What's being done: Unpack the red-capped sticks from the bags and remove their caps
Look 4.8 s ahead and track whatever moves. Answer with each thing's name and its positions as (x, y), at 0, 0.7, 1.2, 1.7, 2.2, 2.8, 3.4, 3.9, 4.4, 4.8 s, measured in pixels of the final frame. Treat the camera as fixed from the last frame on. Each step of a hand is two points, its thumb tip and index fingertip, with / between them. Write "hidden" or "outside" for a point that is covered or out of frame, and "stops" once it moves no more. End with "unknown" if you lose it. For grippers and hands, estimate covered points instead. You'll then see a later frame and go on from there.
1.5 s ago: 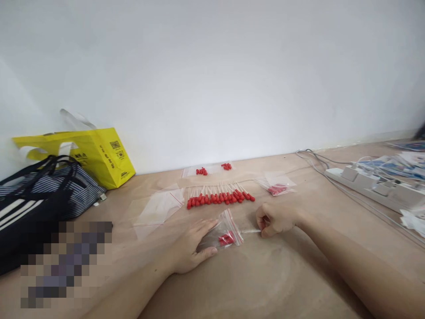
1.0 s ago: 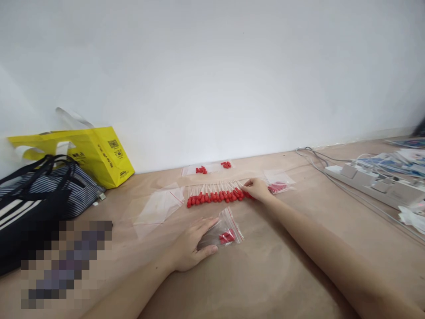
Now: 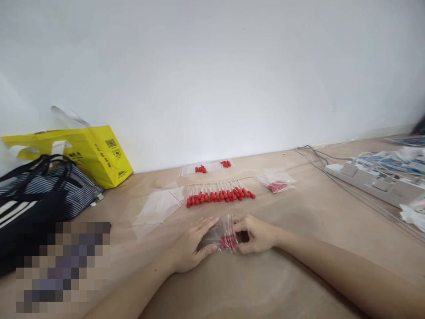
clear zip bag: (220, 235) (222, 233) (224, 235) (217, 238) (169, 200) (162, 205) hidden hidden hidden hidden
clear zip bag: (277, 177) (277, 177) (277, 177) (277, 177) (277, 177) (274, 177) (248, 177) (214, 232) (172, 207) (163, 209)
small bunch of red-capped sticks: (233, 227) (241, 217) (259, 183) (252, 189) (251, 190) (251, 190) hidden hidden hidden hidden
small bunch of red-capped sticks: hidden hidden hidden hidden hidden hidden hidden (278, 184) (264, 196) (249, 210)
small bunch of red-capped sticks: hidden hidden hidden hidden hidden hidden hidden (279, 187) (265, 201) (250, 214)
left hand: (215, 247)/(218, 220) (214, 246)/(218, 219) (211, 238)/(216, 218) (205, 239)/(198, 220) (158, 201)/(152, 197) (174, 214)/(171, 204) (175, 211)/(170, 194) (201, 228)/(197, 211) (161, 205)/(169, 197) (157, 214)/(161, 210)

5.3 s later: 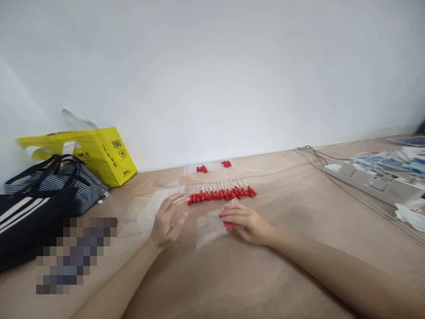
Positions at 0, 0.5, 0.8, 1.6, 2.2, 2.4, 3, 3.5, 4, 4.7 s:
clear zip bag: (216, 224) (215, 228) (214, 227) (213, 234) (216, 235) (216, 233) (217, 222) stops
small bunch of red-capped sticks: (228, 222) (211, 226) (212, 225) (217, 230) (220, 230) (219, 228) (218, 219) (220, 220) (228, 219) (263, 182)
small bunch of red-capped sticks: (228, 227) (219, 234) (220, 232) (221, 235) (224, 237) (224, 235) (221, 226) (221, 226) (219, 222) (220, 221)
left hand: (186, 213)/(191, 201) (215, 243)/(216, 218) (217, 238)/(217, 215) (220, 217)/(225, 222) (222, 217)/(227, 224) (222, 217)/(228, 217) (214, 238)/(215, 212) (215, 236)/(218, 214) stops
right hand: (236, 223)/(221, 220) (231, 215)/(235, 223) (228, 224)/(231, 230) (228, 221)/(232, 231) (231, 221)/(231, 229) (232, 219)/(232, 225) (228, 224)/(224, 223) (227, 230)/(225, 222) (233, 225)/(227, 220) (260, 182)/(260, 180)

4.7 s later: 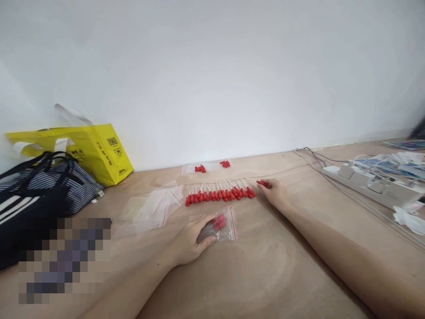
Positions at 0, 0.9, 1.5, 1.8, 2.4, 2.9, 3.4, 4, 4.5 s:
clear zip bag: (218, 226) (216, 227) (216, 226) (217, 227) (215, 225) (214, 223) (209, 227) (172, 220) (141, 214)
small bunch of red-capped sticks: (262, 183) (253, 190) (253, 190) (253, 190) (253, 190) (253, 190) hidden hidden hidden
small bunch of red-capped sticks: (218, 223) (218, 223) (221, 228) (232, 222) (254, 205) (264, 182) (258, 189) (258, 190) hidden
left hand: (213, 238)/(217, 217) (214, 238)/(216, 216) (213, 238)/(213, 210) (214, 238)/(213, 211) (212, 237)/(212, 211) (205, 224)/(206, 217) (196, 226)/(192, 217) unknown
right hand: (260, 184)/(259, 181) (228, 227)/(224, 223) (222, 234)/(221, 225) (231, 230)/(230, 224) (256, 211)/(249, 206) (260, 184)/(260, 182) (259, 184)/(258, 190) (258, 187)/(257, 189) (236, 205)/(236, 190)

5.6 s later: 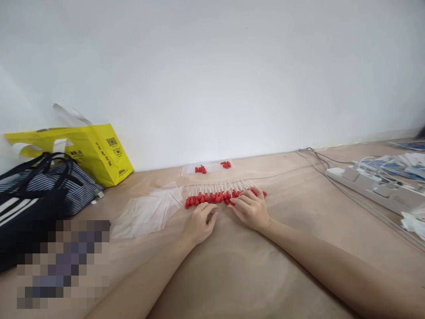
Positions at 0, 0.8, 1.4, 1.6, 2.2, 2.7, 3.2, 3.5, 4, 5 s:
thin clear stick: (230, 194) (221, 215) (223, 217) (222, 215) (223, 218) (228, 212) (227, 210) (226, 214) (222, 219) (222, 219)
red cap: (227, 201) (207, 221) (212, 217) (213, 216) (215, 219) (203, 218) (205, 217) (202, 217) (195, 216) (197, 215)
left hand: (215, 213)/(219, 209) (216, 221)/(216, 213) (213, 219)/(218, 210) (212, 218)/(218, 211) (208, 220)/(217, 220) (204, 220)/(209, 220) (203, 218)/(201, 209) (200, 218)/(199, 218) (204, 219)/(199, 216) (229, 229)/(228, 219)
right hand: (232, 204)/(232, 202) (226, 222)/(222, 214) (223, 216)/(218, 213) (223, 215)/(217, 214) (225, 217)/(222, 219) (233, 215)/(229, 217) (233, 213)/(225, 214) (229, 220)/(226, 221) (226, 195)/(217, 192) (235, 200)/(232, 199)

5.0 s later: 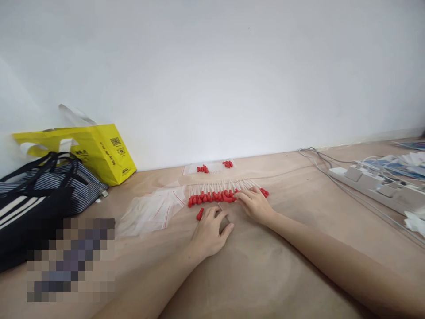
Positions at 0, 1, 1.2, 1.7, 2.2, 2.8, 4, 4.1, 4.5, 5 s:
thin clear stick: (239, 196) (231, 220) (232, 222) (233, 220) (232, 207) (227, 217) stops
red cap: (229, 199) (221, 221) (222, 222) (214, 220) (194, 212) hidden (210, 209) stops
thin clear stick: hidden hidden hidden hidden hidden (204, 191) (221, 213) (225, 216) (229, 210) (229, 213)
red cap: hidden hidden hidden hidden hidden (204, 199) (210, 218) (212, 217) (218, 212) (220, 214)
left hand: (232, 228)/(231, 218) (221, 225)/(225, 216) (218, 225)/(225, 223) (211, 222)/(216, 223) (197, 213)/(191, 208) (209, 207)/(209, 201) (201, 224)/(206, 220) (205, 221)/(210, 219) (219, 216)/(223, 209) (219, 216)/(224, 209)
right hand: (238, 199)/(234, 198) (229, 220)/(229, 221) (227, 221)/(231, 224) (228, 219)/(237, 220) (240, 210)/(233, 212) (225, 232)/(222, 213) (228, 220)/(221, 207) (228, 219)/(223, 214) (237, 211)/(226, 207) (229, 212)/(226, 214)

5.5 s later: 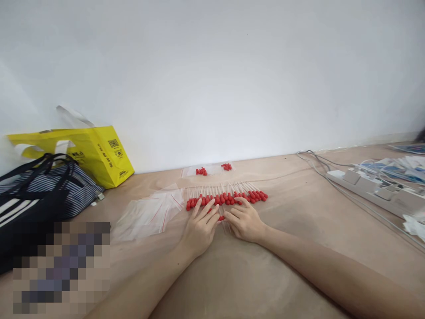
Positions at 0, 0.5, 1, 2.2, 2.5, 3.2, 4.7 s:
red cap: (220, 218) (221, 221) (220, 223) (202, 212) stops
red-capped stick: hidden hidden hidden hidden (236, 195) (232, 177) (223, 227)
left hand: (218, 220)/(222, 218) (218, 222)/(221, 222) (217, 222)/(220, 223) (202, 219)/(198, 215) (203, 218)/(205, 214) (204, 218)/(206, 213) (214, 228)/(220, 229)
right hand: (229, 218)/(226, 220) (225, 221)/(233, 223) (222, 224)/(236, 224) (229, 220)/(225, 218) (238, 194)/(238, 194) (233, 185)/(234, 189) (232, 224)/(227, 228)

